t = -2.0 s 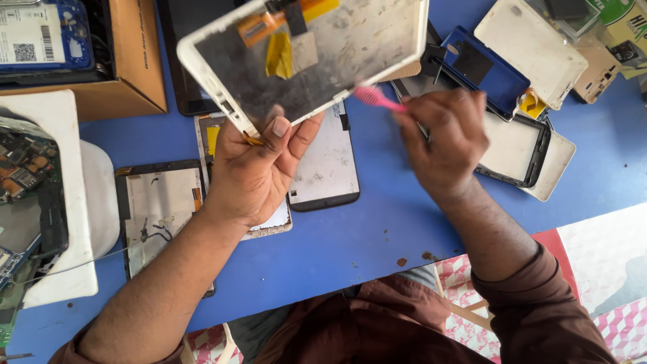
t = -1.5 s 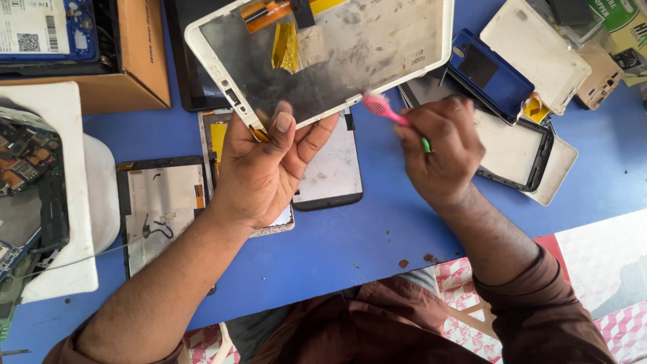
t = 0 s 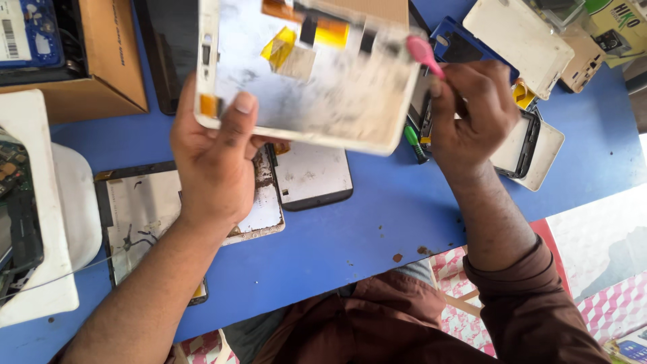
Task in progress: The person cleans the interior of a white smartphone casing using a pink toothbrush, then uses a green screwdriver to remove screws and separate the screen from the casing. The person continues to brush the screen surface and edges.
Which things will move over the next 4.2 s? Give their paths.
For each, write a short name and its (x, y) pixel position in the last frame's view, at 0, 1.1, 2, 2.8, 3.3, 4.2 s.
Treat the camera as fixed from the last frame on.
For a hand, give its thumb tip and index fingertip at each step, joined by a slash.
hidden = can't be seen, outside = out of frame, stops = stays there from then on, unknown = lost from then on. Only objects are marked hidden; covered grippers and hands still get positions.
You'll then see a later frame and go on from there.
white device casing with screen panel: (303, 73) (244, 101) (251, 109) (283, 134) (282, 132) (298, 160)
pink toothbrush: (441, 76) (340, 148) (425, 76) (390, 152) (400, 143) (399, 163)
small white plastic bracket: (392, 47) (306, 99) (322, 119) (337, 142) (333, 145) (342, 182)
left hand: (244, 108)/(247, 85) (147, 75)/(176, 97) (144, 70)/(179, 108) (212, 85)/(206, 125) (220, 81)/(214, 122) (268, 116)/(254, 113)
right hand: (432, 79)/(444, 79) (341, 146)/(346, 148) (418, 74)/(426, 69) (391, 157)/(395, 149) (409, 144)/(406, 139) (430, 173)/(414, 154)

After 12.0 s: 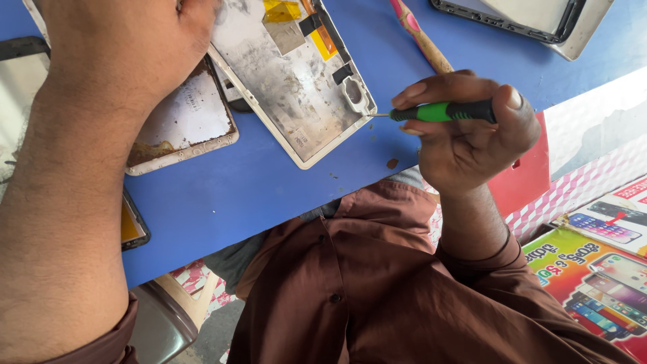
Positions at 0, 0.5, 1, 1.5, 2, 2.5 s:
white device casing with screen panel: hidden hidden (285, 69) (301, 2) stops
green and black screwdriver: (433, 112) (431, 100) (487, 66) (515, 51) (527, 45) (565, 35)
right hand: (415, 116)/(512, 85) (412, 104)/(502, 63) (463, 67)/(586, 28) (485, 49)/(613, 5) (492, 45)/(627, 2) (538, 27)/outside

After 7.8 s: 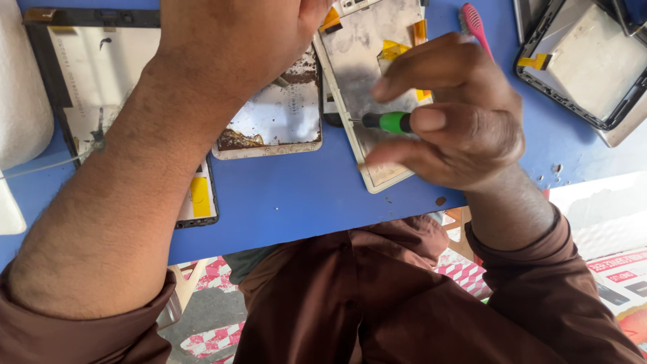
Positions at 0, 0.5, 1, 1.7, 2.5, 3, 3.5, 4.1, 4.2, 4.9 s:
green and black screwdriver: (392, 122) (394, 118) (390, 116) (438, 66) (475, 41) hidden hidden (596, 85) (605, 94) (565, 84)
small white plastic bracket: hidden hidden hidden (431, 129) (431, 129) (431, 129) (431, 129) (431, 129) (431, 129) (462, 139)
right hand: (383, 158)/(410, 114) (378, 145)/(407, 115) (378, 142)/(402, 115) (427, 69)/outside (466, 48)/outside unknown

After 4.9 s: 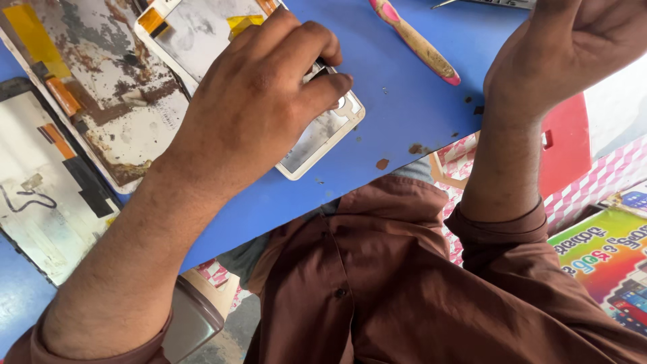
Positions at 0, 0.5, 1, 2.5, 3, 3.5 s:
green and black screwdriver: (450, 2) (437, 4) (440, 5) (449, 12) outside outside
small white plastic bracket: (345, 103) (335, 104) (337, 107) (267, 92) (140, 122) hidden
left hand: (330, 93)/(336, 86) (321, 93)/(326, 84) (324, 91)/(323, 80) (227, 100)/(221, 67) (107, 120)/(117, 110) (189, 114)/(192, 86)
right hand: outside/(573, 27) outside/(554, 34) outside/(552, 36) outside/(540, 36) unknown

